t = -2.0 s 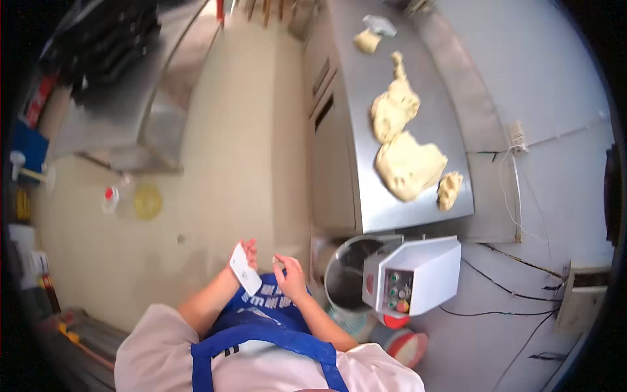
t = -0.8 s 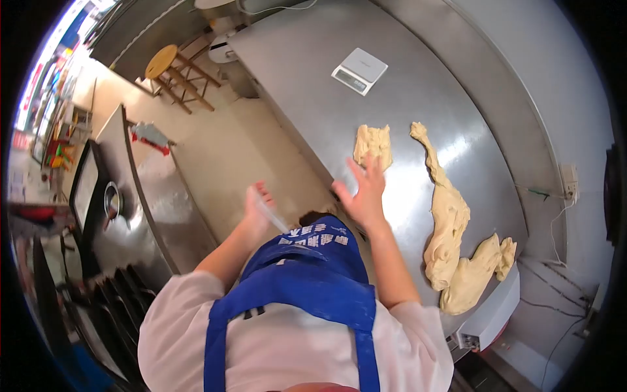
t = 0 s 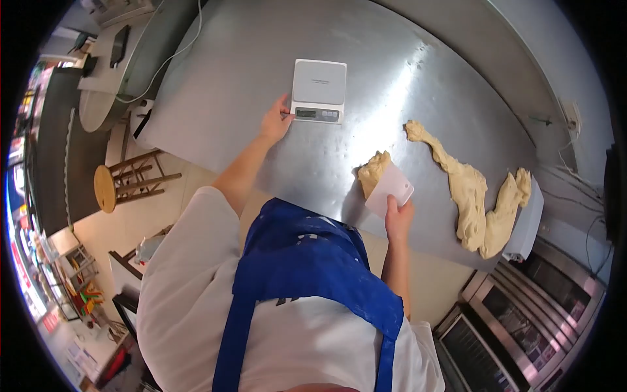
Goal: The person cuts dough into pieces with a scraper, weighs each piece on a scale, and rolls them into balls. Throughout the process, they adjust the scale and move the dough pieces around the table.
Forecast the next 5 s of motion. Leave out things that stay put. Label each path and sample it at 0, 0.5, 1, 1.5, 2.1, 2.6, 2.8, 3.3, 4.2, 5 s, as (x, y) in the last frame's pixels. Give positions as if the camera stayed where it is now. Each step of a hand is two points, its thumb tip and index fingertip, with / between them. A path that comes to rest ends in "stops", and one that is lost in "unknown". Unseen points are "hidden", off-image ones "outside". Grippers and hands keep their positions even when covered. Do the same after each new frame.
white plastic dough scraper: (390, 190) (384, 124) (392, 99) (386, 98) (392, 170) (366, 168) (362, 160) (391, 166) (349, 187) (419, 168)
white digital kitchen scale: (318, 91) (312, 97) (310, 106) stops
medium lump of dough: (373, 171) (373, 171) (373, 171) (373, 171) (373, 171) (373, 178) (373, 184) (379, 193) (387, 206) (389, 201)
left hand: (292, 113)/(285, 93) (285, 115)/(284, 109) (284, 125)/(282, 120) (287, 128)/(284, 120) (360, 183)/(351, 168) (364, 185)/(358, 172) (363, 184)/(346, 171) (353, 207)/(350, 192) (387, 237)/(380, 234) (416, 241)/(405, 233)
right hand: (391, 192)/(393, 185) (375, 132)/(398, 126) (315, 129)/(334, 127) (395, 105)/(395, 95) (395, 158)/(398, 159) (368, 169)/(368, 166) (368, 161)/(370, 158) (389, 159)/(392, 159) (346, 179)/(351, 172) (416, 163)/(424, 158)

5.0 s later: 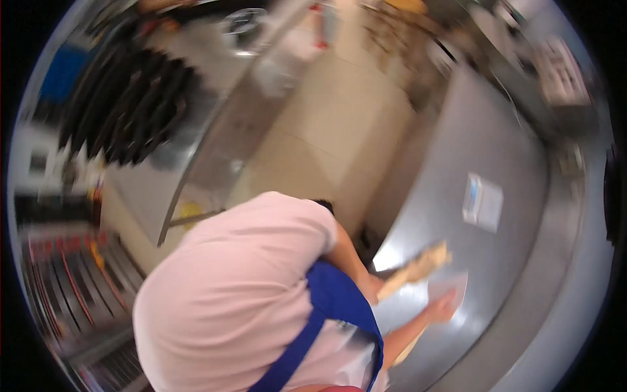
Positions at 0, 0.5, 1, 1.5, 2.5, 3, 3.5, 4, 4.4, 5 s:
white plastic dough scraper: (447, 292) (448, 284) (449, 254) (448, 250) (426, 258) (431, 260) (429, 257) (429, 283) (408, 311) (431, 292)
medium lump of dough: (415, 269) (410, 274) (421, 269) (418, 272) (424, 272) (431, 287) (431, 284) (447, 295) (526, 286) (524, 101)
left hand: (373, 301)/(374, 290) (357, 303)/(361, 295) (436, 252)/(435, 248) (432, 251)/(432, 249) (424, 251)/(430, 250) (417, 268)/(425, 267) (413, 263)/(419, 264) (437, 268)/(443, 271) (524, 233)/(530, 232) (522, 45)/(526, 51)
right hand: (451, 289)/(447, 296) (457, 285)/(455, 287) (449, 256)/(451, 257) (451, 254)/(448, 259) (430, 266)/(428, 267) (434, 266)/(432, 271) (436, 262)/(434, 269) (433, 285)/(430, 290) (417, 319)/(414, 317) (473, 223)/(472, 226)

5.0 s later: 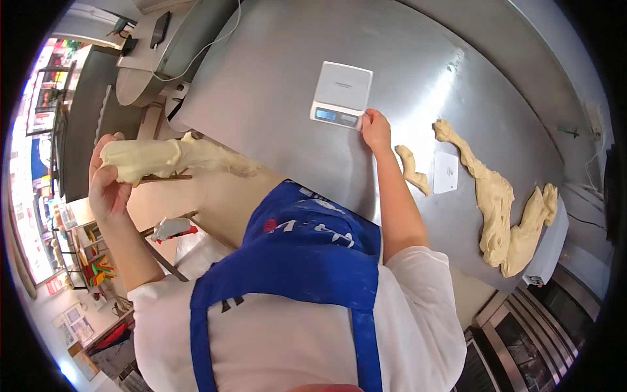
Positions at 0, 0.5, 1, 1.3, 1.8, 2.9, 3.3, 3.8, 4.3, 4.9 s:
white plastic dough scraper: (446, 172) (446, 172) (446, 172) (446, 172) (447, 172) (458, 185) (450, 185) stops
white digital kitchen scale: (342, 95) (339, 89) (338, 90) (337, 90) (337, 90) (337, 90) (337, 90) (322, 80) (264, 76) (284, 80)
medium lump of dough: (176, 157) (150, 133) (173, 140) (172, 142) (217, 130) (364, 130) (347, 116) stops
left hand: (109, 167)/(113, 137) (114, 155)/(120, 135) (128, 158)/(134, 136) (143, 159)/(148, 138) (167, 157)/(178, 129) (316, 168)/(327, 162) (286, 137)/(287, 129) (299, 87)/(319, 95) (279, 65)/(319, 73) (303, 69)/(338, 81)
right hand: (366, 114)/(371, 109) (351, 111)/(359, 109) (347, 113)/(357, 115) (369, 121)/(377, 120) (448, 177)/(463, 180) (461, 184)/(466, 189) (405, 147)/(416, 142) (302, 108)/(314, 100) (249, 143)/(241, 121) (272, 167)/(260, 151)

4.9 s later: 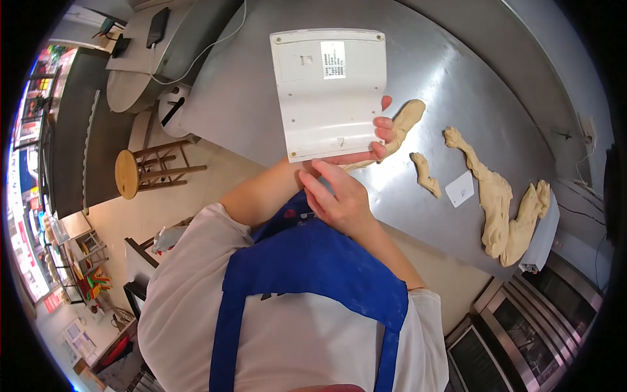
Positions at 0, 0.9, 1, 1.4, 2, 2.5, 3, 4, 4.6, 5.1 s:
right hand: (313, 184)/(306, 170) (324, 189)/(319, 178) (324, 190)/(319, 179) (332, 183)/(334, 168) (360, 120)/(358, 115) (376, 160)/(378, 152) (368, 150)/(371, 140) (356, 118)/(366, 116) (378, 154)/(381, 147) (452, 178)/(467, 191)

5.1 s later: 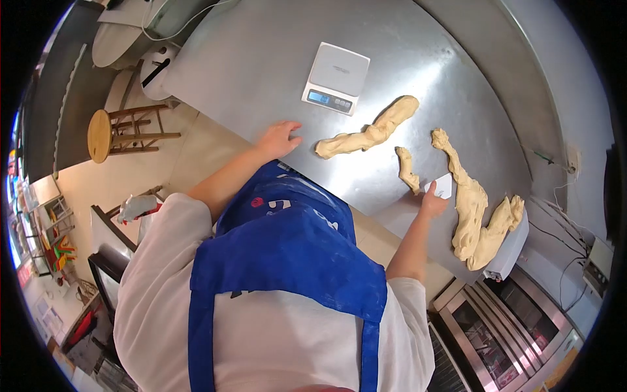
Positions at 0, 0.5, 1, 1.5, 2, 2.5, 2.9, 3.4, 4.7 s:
white plastic dough scraper: (440, 186) (438, 185) (441, 165) (343, 139) (324, 133) (359, 147) (347, 164) (360, 163) (366, 135)
medium lump of dough: (375, 132) (375, 132) (375, 132) (375, 133) (375, 132) (385, 122) (384, 125) (381, 125) (388, 114)
small dough piece: hidden hidden hidden hidden (317, 153) (321, 102) (204, 69) stops
left hand: (300, 136)/(298, 122) (328, 151)/(325, 133) (327, 149)/(325, 132) (326, 151)/(326, 135) (322, 155)/(320, 137) (329, 109)/(323, 81) (348, 151)/(358, 128) (330, 136)/(335, 122) (285, 83)/(281, 65)
right hand: (433, 177)/(445, 192) (428, 178)/(443, 192) (439, 166)/(444, 168) (349, 146)/(352, 139) (330, 138)/(334, 140) (365, 143)/(365, 143) (348, 157)/(346, 161) (365, 160)/(364, 165) (371, 139)/(375, 138)

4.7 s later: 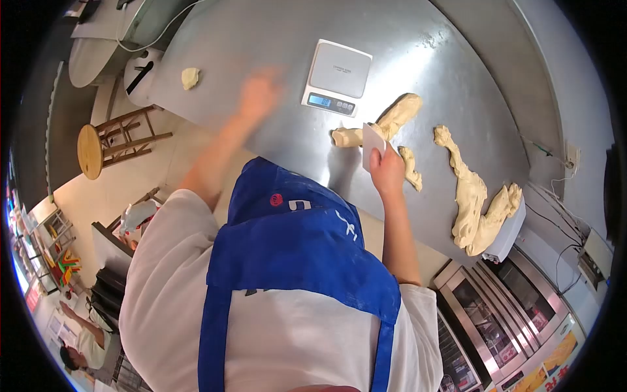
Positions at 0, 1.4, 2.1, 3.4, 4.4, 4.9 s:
white plastic dough scraper: (372, 145) (396, 175) (396, 175) (375, 174) (353, 154) (364, 156)
small dough piece: hidden (313, 138) (313, 138) (313, 138) (313, 138) (326, 55)
left hand: (283, 89)/(277, 68) (311, 96)/(304, 84) (310, 106)/(302, 88) (366, 150)/(373, 121) (337, 138)/(335, 135) (329, 59)/(323, 45)
right hand: (376, 146)/(380, 143) (375, 140)/(392, 132) (364, 125)/(377, 117) (375, 165)/(377, 168) (349, 146)/(354, 148) (370, 154)/(373, 152)

